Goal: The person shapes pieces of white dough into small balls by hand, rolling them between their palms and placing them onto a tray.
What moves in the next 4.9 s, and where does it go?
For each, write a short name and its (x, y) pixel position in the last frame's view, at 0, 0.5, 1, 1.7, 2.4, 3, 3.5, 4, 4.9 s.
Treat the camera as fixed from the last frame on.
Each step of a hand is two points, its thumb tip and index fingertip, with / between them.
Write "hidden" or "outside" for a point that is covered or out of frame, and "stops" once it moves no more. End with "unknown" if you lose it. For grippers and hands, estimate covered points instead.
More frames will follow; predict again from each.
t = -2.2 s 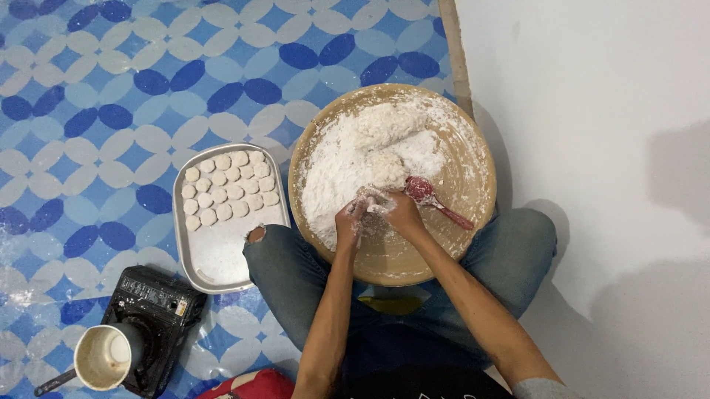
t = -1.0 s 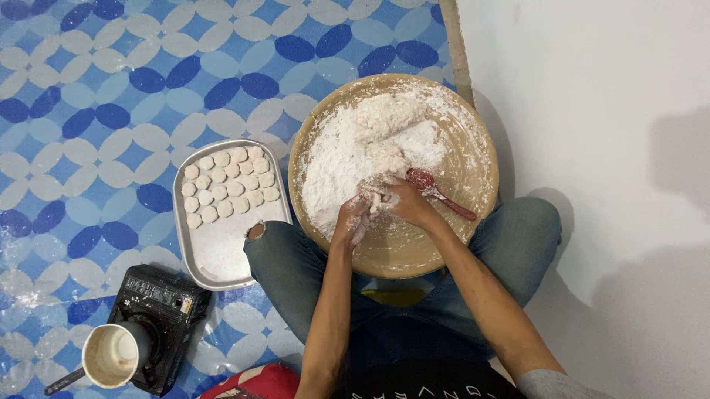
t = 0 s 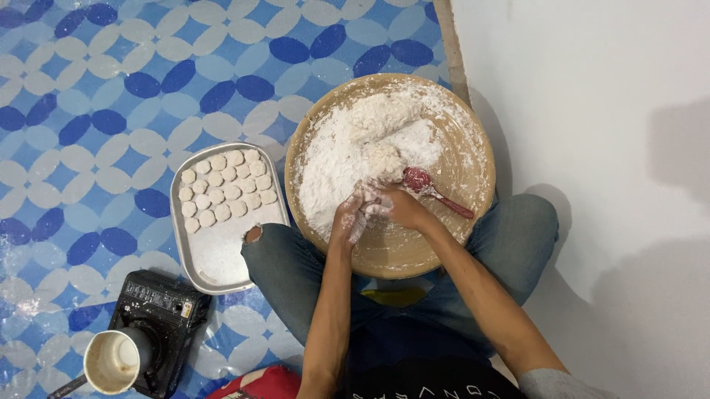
left hand: (360, 199)/(365, 193) (371, 199)/(367, 187) (375, 197)/(370, 185) (368, 192)/(371, 185) (376, 203)/(373, 176) (344, 183)/(392, 170) (330, 176)/(369, 161) (334, 183)/(377, 158) (350, 159)/(393, 154)
right hand: (377, 209)/(372, 201) (384, 218)/(368, 195) (377, 205)/(379, 203) (378, 211)/(377, 191) (391, 184)/(383, 171) (376, 190)/(378, 135) (349, 221)/(346, 171) (360, 194)/(375, 145) (392, 195)/(390, 138)

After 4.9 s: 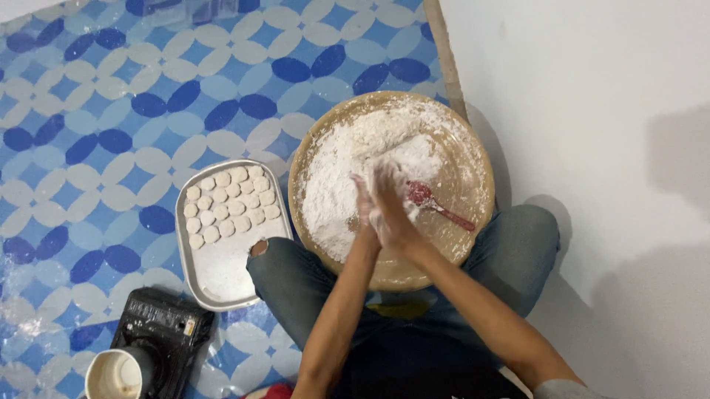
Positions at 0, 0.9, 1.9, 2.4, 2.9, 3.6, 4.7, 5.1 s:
left hand: (346, 168)/(388, 162) (340, 169)/(378, 169) (337, 224)/(348, 170) (332, 188)/(365, 163) (319, 220)/(338, 178) (323, 226)/(323, 176) (366, 198)/(354, 176) (352, 196)/(342, 185)
right hand: (388, 202)/(385, 147) (345, 227)/(355, 156) (365, 186)/(372, 137) (365, 174)/(362, 123) (361, 175)/(357, 127) (339, 208)/(339, 164) (382, 212)/(380, 179) (396, 204)/(395, 201)

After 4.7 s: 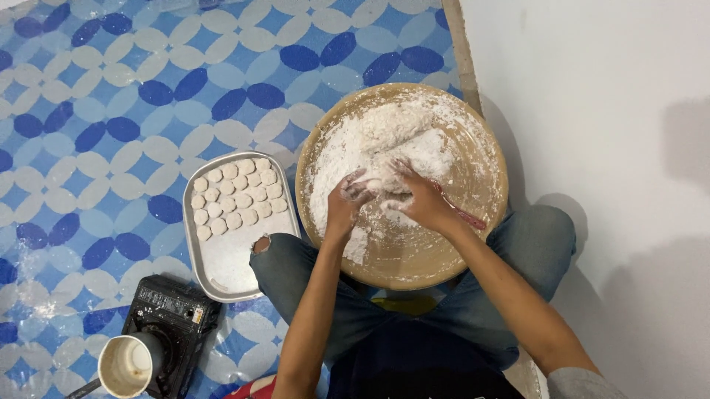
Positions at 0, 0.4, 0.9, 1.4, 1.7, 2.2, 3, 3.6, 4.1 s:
left hand: (374, 193)/(362, 171) (359, 190)/(350, 179) (363, 205)/(365, 185) (350, 224)/(359, 213) (353, 221)/(357, 201) (360, 224)/(362, 196) (356, 221)/(359, 200) (379, 226)/(387, 205) (368, 221)/(369, 199)
right hand: (389, 208)/(389, 175) (404, 200)/(403, 197) (402, 201)/(398, 190) (378, 222)/(370, 209) (373, 222)/(374, 198) (379, 239)/(376, 213) (372, 231)/(369, 216) (393, 229)/(398, 208) (386, 239)/(386, 217)

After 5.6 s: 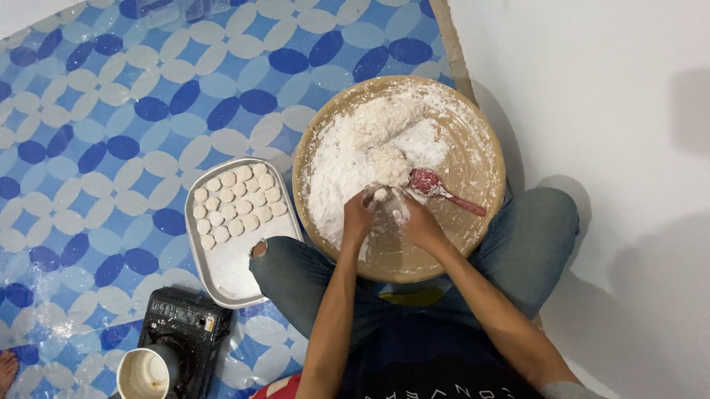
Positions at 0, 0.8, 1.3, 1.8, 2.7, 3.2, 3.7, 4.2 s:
small white dough ball: (380, 195) (398, 195) (399, 199) (399, 202) (397, 199) (395, 197) (396, 199) (396, 204)
left hand: (375, 205)/(374, 193) (394, 207)/(385, 191) (399, 206)/(391, 197) (395, 211)/(390, 201) (389, 204)/(382, 193) (388, 204)/(381, 192) (389, 203)/(385, 196) (396, 204)/(391, 198)
right hand: (395, 215)/(392, 195) (414, 210)/(416, 191) (412, 208)/(415, 194) (412, 208)/(412, 201) (408, 209)/(407, 196) (410, 206)/(411, 190) (408, 210)/(405, 193) (407, 211)/(407, 198)

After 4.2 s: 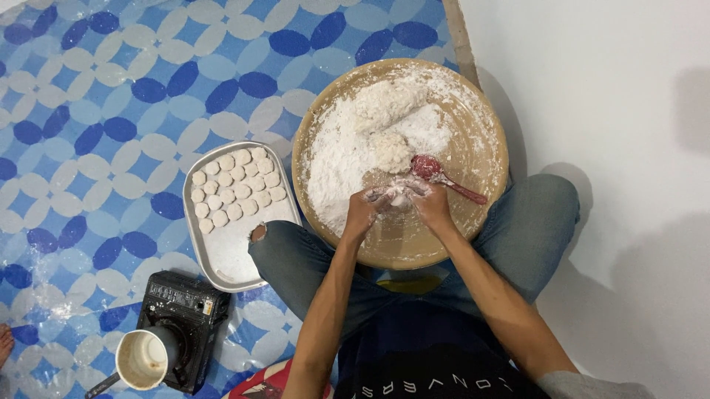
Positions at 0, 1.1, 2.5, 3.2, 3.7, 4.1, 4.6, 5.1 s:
small white dough ball: (396, 194) (397, 194) (390, 183) (385, 184) (382, 187) (385, 188) (380, 184) (352, 142)
left hand: (396, 193)/(391, 187) (394, 202)/(388, 192) (387, 187)/(384, 182) (379, 182)/(378, 178) (386, 189)/(378, 177) (383, 186)/(377, 179) (372, 183)/(370, 178) (351, 145)/(343, 137)
right hand: (407, 201)/(407, 188) (406, 198)/(405, 184) (398, 192)/(398, 175) (396, 199)/(395, 178) (390, 204)/(391, 184) (402, 202)/(403, 175) (399, 191)/(400, 178) (373, 154)/(376, 138)

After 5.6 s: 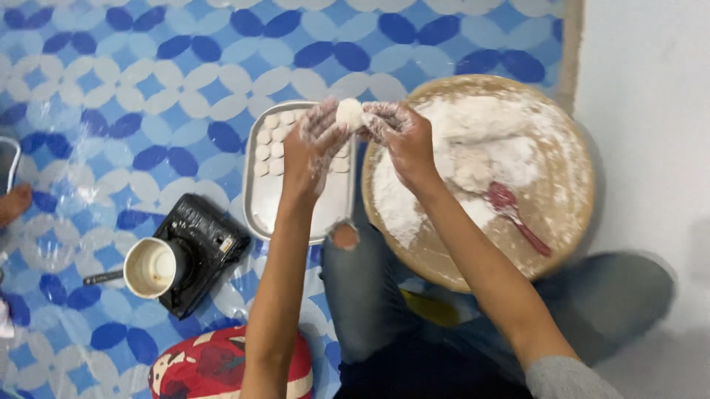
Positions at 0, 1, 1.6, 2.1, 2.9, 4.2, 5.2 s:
small white dough ball: (349, 114) (326, 145) (228, 218) stops
left hand: (344, 127)/(334, 103) (329, 153)/(314, 138) (395, 191)/(386, 182) (456, 205)/(462, 206) (456, 189)/(449, 191) (427, 185)/(417, 187) (423, 176)/(426, 181)
right hand: (373, 115)/(376, 107) (339, 154)/(335, 137) (422, 187)/(402, 177) (539, 240)/(488, 205) (468, 234)/(451, 192) (437, 228)/(435, 191) (441, 218)/(434, 189)

